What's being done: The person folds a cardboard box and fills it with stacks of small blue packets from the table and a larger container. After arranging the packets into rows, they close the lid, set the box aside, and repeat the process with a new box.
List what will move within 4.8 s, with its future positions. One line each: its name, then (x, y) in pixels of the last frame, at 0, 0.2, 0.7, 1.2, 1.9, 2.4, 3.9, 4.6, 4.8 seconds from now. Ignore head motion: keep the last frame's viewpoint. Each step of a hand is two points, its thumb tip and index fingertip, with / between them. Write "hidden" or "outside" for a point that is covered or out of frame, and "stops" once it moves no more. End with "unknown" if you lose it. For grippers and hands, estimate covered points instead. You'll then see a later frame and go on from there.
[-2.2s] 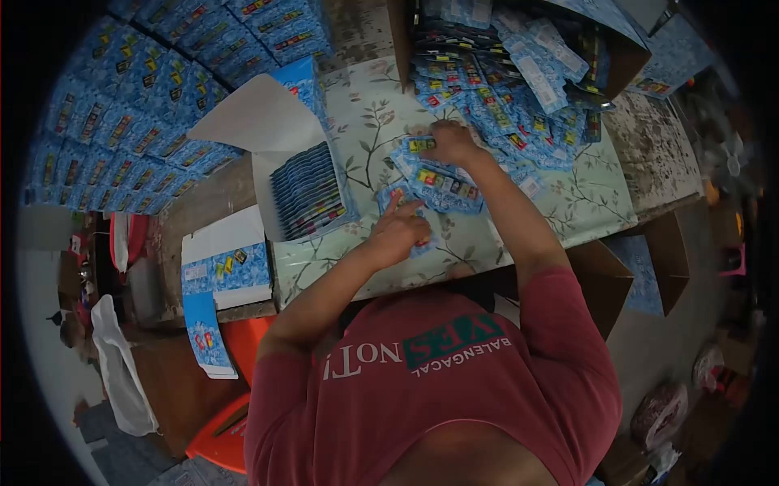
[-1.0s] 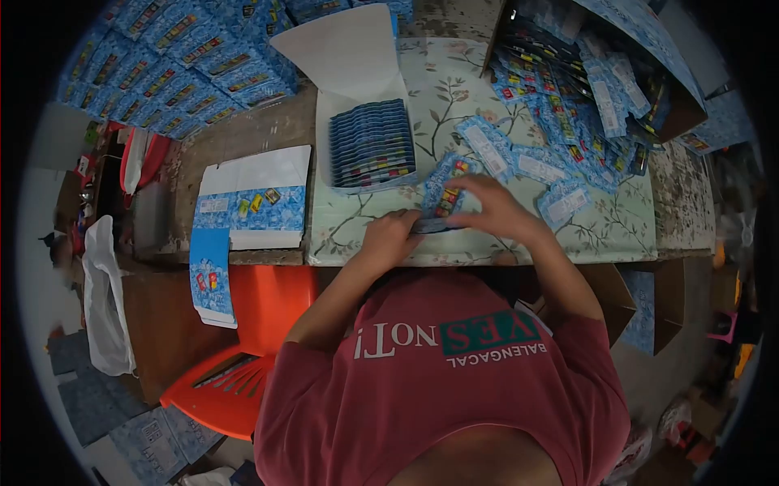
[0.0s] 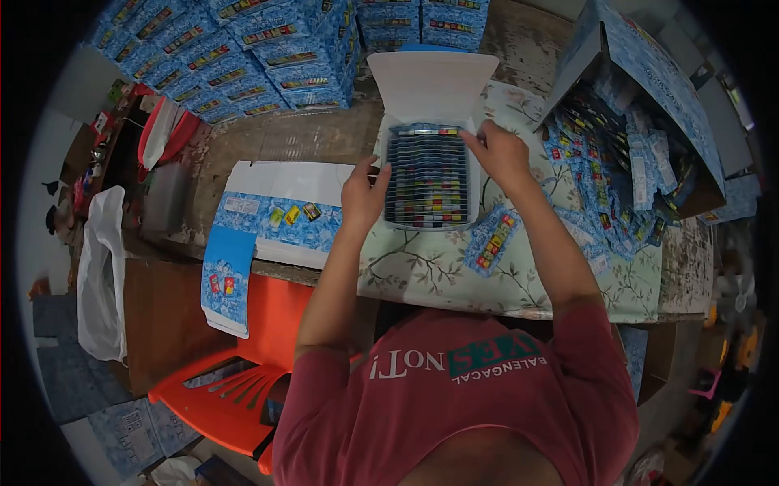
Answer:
blue and white cardboard box: (427, 173) (431, 176) (421, 209) stops
blue packet: (493, 241) (493, 241) (493, 241) (501, 245) (512, 242) (515, 242) (418, 146) hidden hidden
left hand: (382, 164)/(373, 160) (392, 176)/(379, 186) (375, 206)/(365, 216) (444, 174)/(421, 169) (440, 180)/(417, 166) (440, 190)/(427, 157) (434, 208)/(419, 174) (399, 160)/(395, 154) (407, 199)/(396, 184)
right hand: (469, 137)/(482, 141) (475, 178)/(487, 189) (466, 191)/(479, 201) (500, 243)/(507, 220) (518, 235)/(525, 216) (519, 223)/(523, 205) (457, 145)/(456, 136) (444, 163)/(450, 156) (446, 198)/(454, 183)

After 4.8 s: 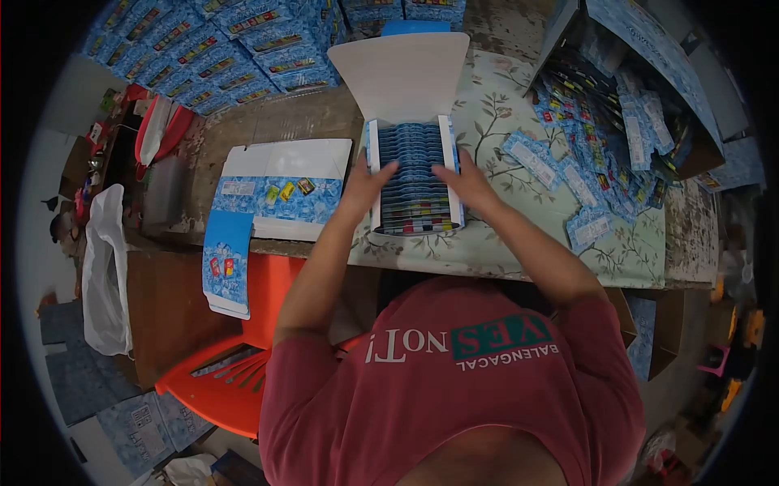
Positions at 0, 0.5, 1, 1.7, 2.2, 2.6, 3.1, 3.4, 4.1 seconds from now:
blue and white cardboard box: (413, 176) (412, 181) (412, 184) (415, 179) (411, 25) stops
blue and white cardboard box: (280, 193) (280, 193) (280, 193) (280, 193) (280, 193) (280, 193) (268, 199) (277, 201) (348, 150)
left hand: (396, 162)/(386, 151) (367, 130)/(367, 114) (396, 241)/(395, 204) (394, 224)/(373, 192) (377, 36)/(379, 30) (371, 68)/(352, 70) (334, 207)/(313, 198) (343, 201)/(338, 200) (264, 54)/(272, 65)
right hand: (435, 160)/(444, 147) (449, 120)/(441, 108) (444, 238)/(438, 203) (452, 205)/(455, 181) (437, 34)/(445, 25) (457, 54)/(466, 50) (468, 175)/(465, 165) (467, 180)/(464, 171) (425, 165)/(423, 106)

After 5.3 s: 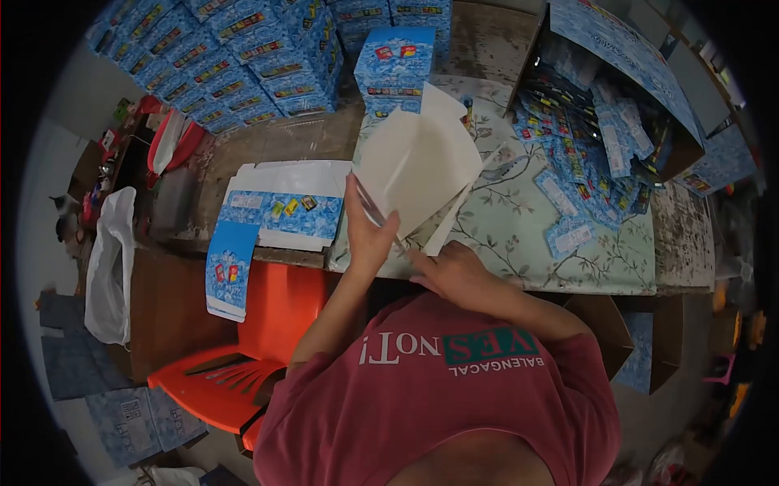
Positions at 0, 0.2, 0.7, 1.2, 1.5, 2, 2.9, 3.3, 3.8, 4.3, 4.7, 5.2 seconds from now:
blue and white cardboard box: (416, 170) (403, 172) (419, 172) (420, 172) (423, 172) (423, 189) (441, 208) (431, 172) (399, 144) stops
left hand: (396, 214)/(351, 175) (371, 204)/(338, 164) (375, 190)/(357, 167) (377, 193)/(362, 156) (373, 185)/(354, 169) (378, 183)/(374, 181) (366, 175)/(383, 179) (417, 229)/(407, 186) (454, 188)/(463, 166) (468, 206)/(476, 185) (484, 207)/(495, 188) (499, 191)/(492, 182)
right hand: (425, 279)/(421, 264) (425, 197)/(422, 178) (443, 172)/(443, 149) (422, 191)/(431, 176) (396, 148)/(392, 152) (414, 172)/(419, 179) (444, 140)/(441, 141) (451, 150)/(451, 139) (572, 171)/(578, 163) (556, 90)/(551, 105) (548, 78)/(551, 93) (549, 135)/(554, 139)

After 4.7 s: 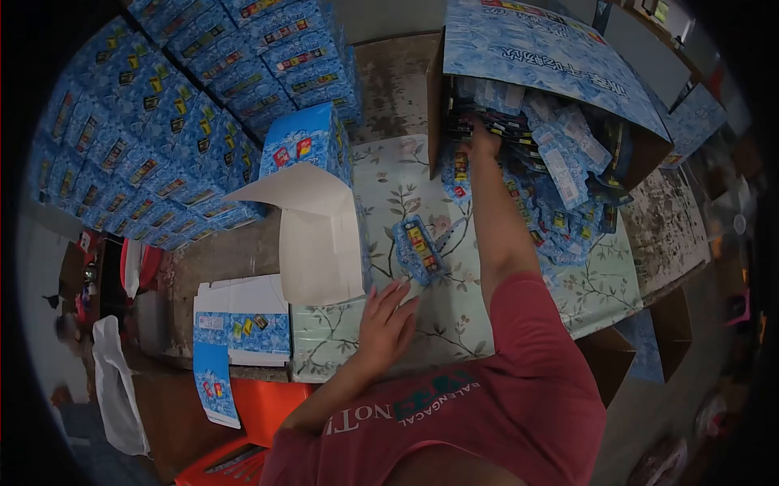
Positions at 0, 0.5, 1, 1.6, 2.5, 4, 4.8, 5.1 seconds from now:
thick stack of blue packets: hidden (464, 180) (457, 279) (441, 272) (421, 313) (413, 297) (390, 321) (406, 320)
left hand: (409, 317)/(415, 299) (428, 287)/(423, 272) (444, 291)/(443, 281) (439, 291)/(436, 276) (409, 338)/(409, 307) (412, 336)/(385, 293) (388, 344)/(343, 301) (404, 349)/(360, 301)
right hand: (470, 116)/(480, 128) (480, 191)/(490, 189) (487, 291)/(497, 288) (456, 294)/(470, 279) (447, 251)/(453, 221) (418, 246)/(413, 238) (415, 292)/(423, 288) (435, 333)/(421, 291)

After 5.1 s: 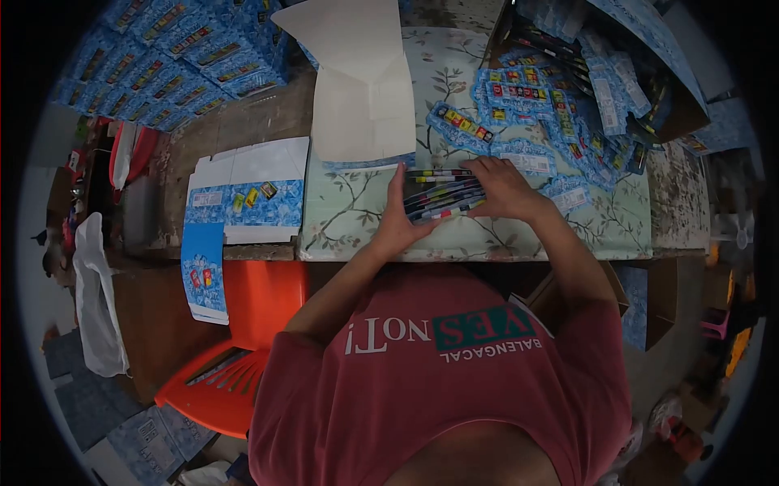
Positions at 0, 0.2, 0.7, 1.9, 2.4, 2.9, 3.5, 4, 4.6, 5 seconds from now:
blue and white cardboard box: (364, 113) (364, 113) (364, 113) (364, 113) (367, 108) (369, 118) (364, 124) (346, 127) stops
thick stack of blue packets: (443, 194) (457, 187) (463, 199) (514, 124) (404, 68) (362, 138) (359, 153) stops
stack of blue packets: hidden hidden hidden hidden hidden hidden hidden hidden (555, 202) (575, 206)
left hand: (438, 224)/(399, 163) (464, 217)/(418, 158) (454, 190)/(437, 156) (308, 128)/(301, 130) (373, 149)/(370, 147) (319, 143)/(318, 137) (307, 146)/(314, 148) (475, 151)/(465, 119) (450, 176)/(438, 144) (485, 212)/(484, 203)
right hand: (475, 212)/(467, 163) (485, 208)/(475, 161) (481, 231)/(477, 180) (502, 151)/(537, 123) (406, 114)/(440, 58) (360, 144)/(372, 109) (405, 79)/(404, 77) (491, 114)/(500, 97) (514, 226)/(528, 181) (582, 217)/(590, 199)

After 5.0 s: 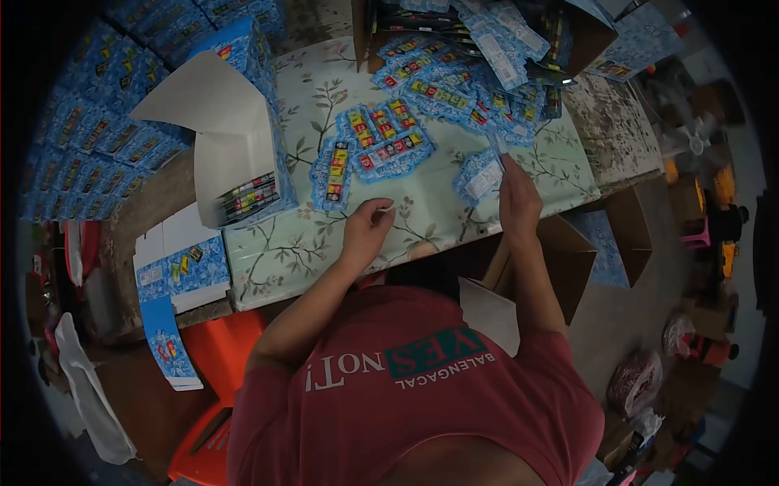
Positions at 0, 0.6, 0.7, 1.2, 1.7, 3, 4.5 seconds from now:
stack of blue packets: (482, 174) (481, 169) (416, 204) (353, 216) (326, 225) (349, 185) (343, 217)
left hand: (390, 212)/(388, 203) (397, 217)/(371, 179) (390, 215)/(362, 178) (348, 232)/(338, 218) (310, 229)/(309, 227) (347, 227)/(347, 217) (345, 245)/(295, 214)
right hand: (495, 182)/(497, 161) (493, 189)/(493, 176) (442, 201)/(435, 190) (376, 155)/(372, 134) (333, 166)/(314, 143) (339, 128)/(346, 117) (373, 232)/(352, 186)

